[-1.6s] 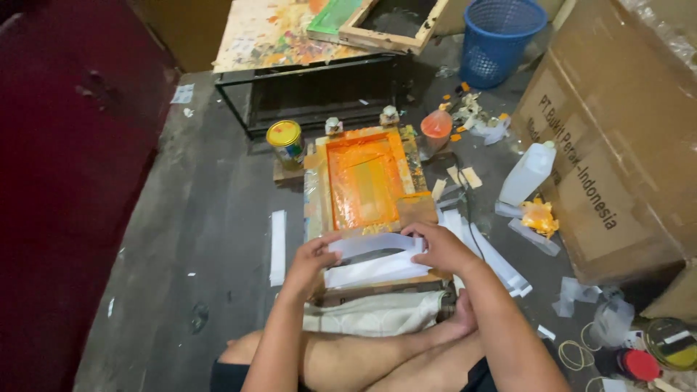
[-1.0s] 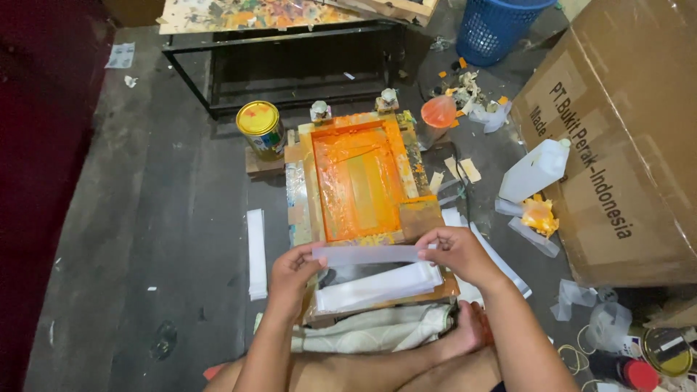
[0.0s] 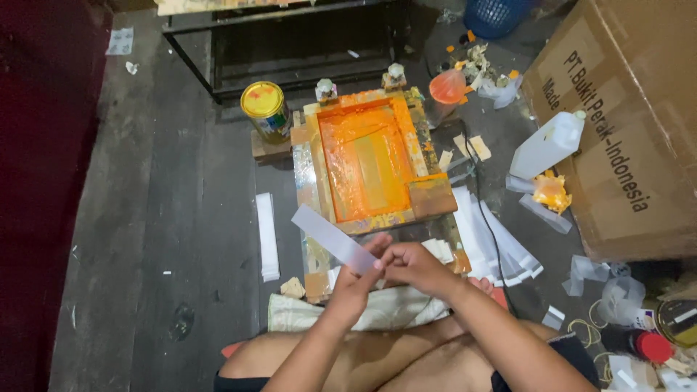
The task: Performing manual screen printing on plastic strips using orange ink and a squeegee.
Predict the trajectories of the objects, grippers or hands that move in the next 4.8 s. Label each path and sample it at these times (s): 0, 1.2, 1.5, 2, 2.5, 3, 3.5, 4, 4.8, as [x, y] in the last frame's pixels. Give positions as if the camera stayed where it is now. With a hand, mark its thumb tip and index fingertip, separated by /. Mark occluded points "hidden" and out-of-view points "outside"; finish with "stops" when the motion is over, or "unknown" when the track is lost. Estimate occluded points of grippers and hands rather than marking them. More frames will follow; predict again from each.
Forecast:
translucent plastic strip: [340, 243] [347, 276] [349, 277] [353, 237] [372, 210] [407, 236] [414, 229] [424, 234] [408, 227]
left hand: [381, 264]/[382, 238] [289, 230]/[306, 214] [294, 231]/[311, 212] [366, 257]/[371, 234] [382, 276]/[381, 238] [388, 300]/[404, 274] [386, 283]/[387, 286] [385, 284]/[387, 276] [381, 280]/[385, 251]
right hand: [385, 273]/[380, 270] [393, 305]/[392, 302] [387, 299]/[387, 299] [382, 272]/[380, 271] [385, 255]/[387, 253] [418, 233]/[413, 231] [449, 209]/[451, 204] [462, 202]/[444, 178] [393, 266]/[383, 236]

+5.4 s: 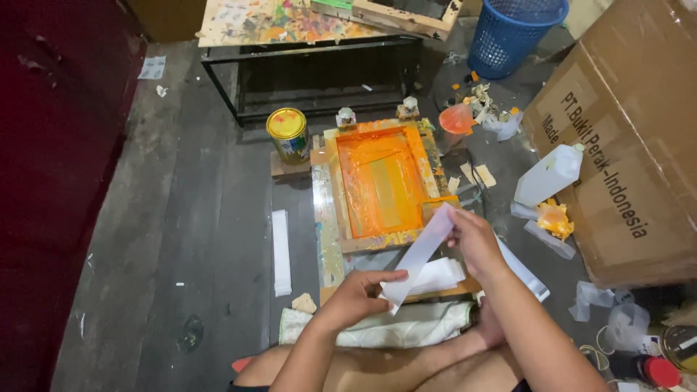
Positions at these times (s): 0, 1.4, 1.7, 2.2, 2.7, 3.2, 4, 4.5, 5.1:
translucent plastic strip: [420, 254] [390, 277] [378, 255] [377, 226] [392, 221] [392, 221] hidden hidden hidden
wooden printing screen with orange ink: [383, 183] [386, 172] [385, 163] [387, 152] [384, 154] [385, 153] [379, 169] [378, 178] [378, 178]
wooden squeegee: [437, 208] [443, 190] [450, 171] [461, 156] [459, 154] [462, 156] [432, 189] [429, 204] [419, 208]
left hand: [385, 308]/[405, 277] [362, 314]/[379, 286] [366, 295]/[371, 263] [387, 259]/[377, 236] [407, 268]/[391, 242] [410, 265]/[393, 238] [363, 240]/[329, 208] [365, 252]/[333, 218] [364, 252]/[333, 219]
right hand: [454, 214]/[439, 213] [442, 227]/[436, 201] [443, 201]/[443, 182] [443, 185]/[442, 166] [442, 187]/[439, 166] [444, 188]/[441, 169] [436, 228]/[430, 187] [433, 240]/[422, 196] [444, 231]/[428, 201]

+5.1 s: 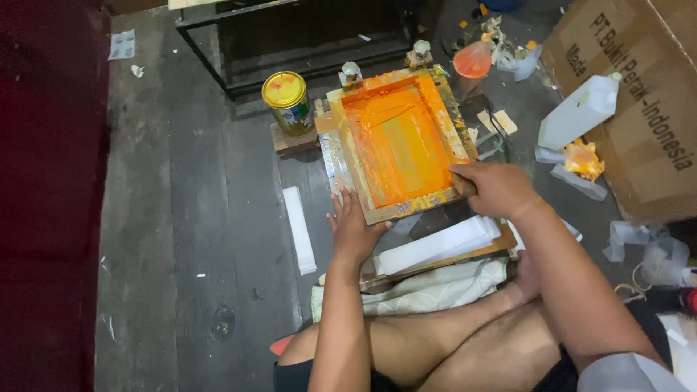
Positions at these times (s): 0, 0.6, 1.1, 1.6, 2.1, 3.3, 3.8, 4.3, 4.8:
wooden squeegee: [463, 177] [392, 133] [401, 166] [404, 161] [392, 138] [387, 136] [417, 198] [392, 125] [400, 172]
right hand: [472, 196]/[452, 166] [403, 140]/[396, 137] [408, 172]/[408, 169] [416, 168]/[412, 166] [401, 147]/[398, 143] [388, 140]/[386, 131] [429, 205]/[423, 200] [403, 130]/[398, 128] [409, 183]/[403, 166]

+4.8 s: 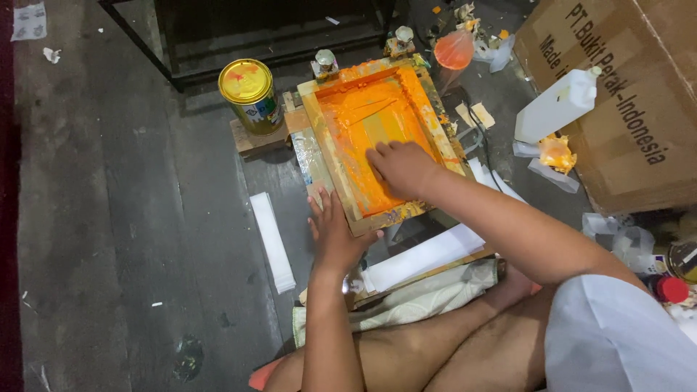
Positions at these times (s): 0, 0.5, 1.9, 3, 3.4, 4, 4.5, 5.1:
translucent plastic strip: hidden hidden hidden hidden hidden [403, 207] [394, 194] [394, 207]
wooden printing screen with orange ink: [378, 142] [378, 142] [378, 142] [378, 142] [378, 142] [379, 132] [391, 121] [389, 123]
wooden squeegee: [377, 168] [383, 166] [357, 126] [433, 201] [461, 169] [475, 167] [509, 136] [503, 144]
left hand: [382, 233]/[333, 192] [384, 234]/[333, 193] [384, 232]/[335, 190] [366, 224]/[324, 190] [364, 228]/[330, 194] [358, 215]/[339, 204] [395, 226]/[395, 197] [389, 227]/[397, 220]
right hand: [387, 179]/[379, 161] [398, 169]/[395, 166] [371, 133]/[373, 131] [430, 199]/[402, 179] [440, 180]/[420, 158] [443, 190]/[431, 157] [449, 166]/[459, 137] [447, 172]/[455, 144]

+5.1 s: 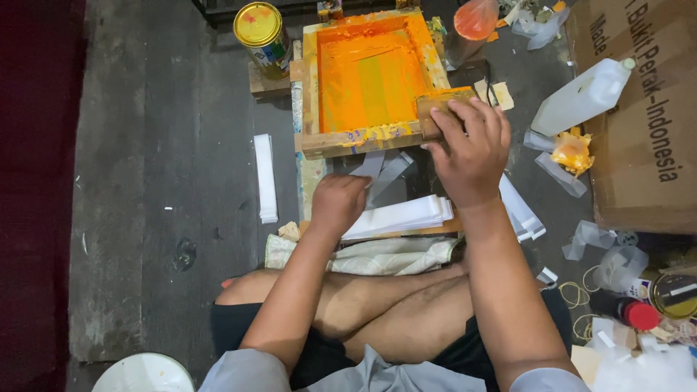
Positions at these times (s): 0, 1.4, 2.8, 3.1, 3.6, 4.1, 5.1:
translucent plastic strip: [369, 168] [355, 167] [344, 161] [331, 160] [336, 150] [345, 148] [346, 154]
wooden printing screen with orange ink: [370, 81] [364, 95] stops
wooden squeegee: [444, 110] [425, 145] stops
left hand: [362, 186]/[372, 182] [316, 177]/[315, 173] [297, 176]/[291, 167] [283, 176]/[279, 170] [289, 167]/[283, 162] [285, 167]/[288, 161] [297, 170]/[288, 158]
right hand: [426, 142]/[431, 111] [368, 187]/[392, 149] [367, 154]/[371, 156] [384, 143]/[384, 146] [395, 136]/[392, 134] [402, 135]/[402, 131] [393, 139]/[403, 129]

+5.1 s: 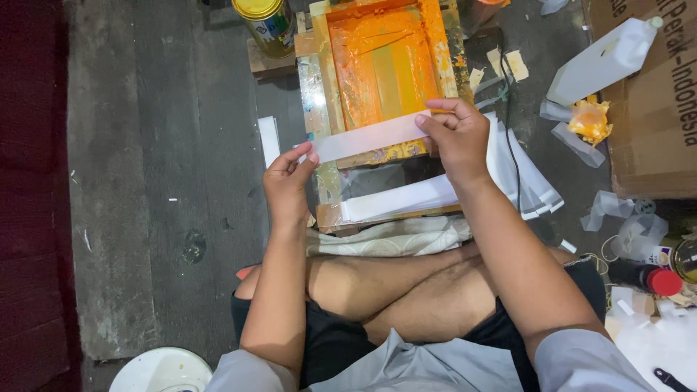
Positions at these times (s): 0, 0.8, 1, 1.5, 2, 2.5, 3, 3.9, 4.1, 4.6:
translucent plastic strip: [369, 137] [391, 139] [410, 152] [408, 153] [357, 147] [343, 157] [360, 159] [325, 135] [288, 131] [261, 129]
left hand: [317, 156]/[306, 145] [333, 164]/[320, 148] [357, 172]/[343, 156] [351, 172]/[340, 158] [299, 156]/[286, 144] [352, 163]/[344, 126] [358, 149]/[363, 123] [259, 145]/[255, 135] [238, 167]/[229, 150] [255, 178]/[251, 161]
right hand: [420, 119]/[430, 107] [390, 151]/[377, 126] [374, 159]/[366, 133] [389, 142]/[373, 132] [407, 125]/[394, 112] [402, 133]/[386, 118] [394, 139]/[376, 125] [394, 109]/[392, 93] [341, 92]/[338, 82] [266, 80]/[254, 75]

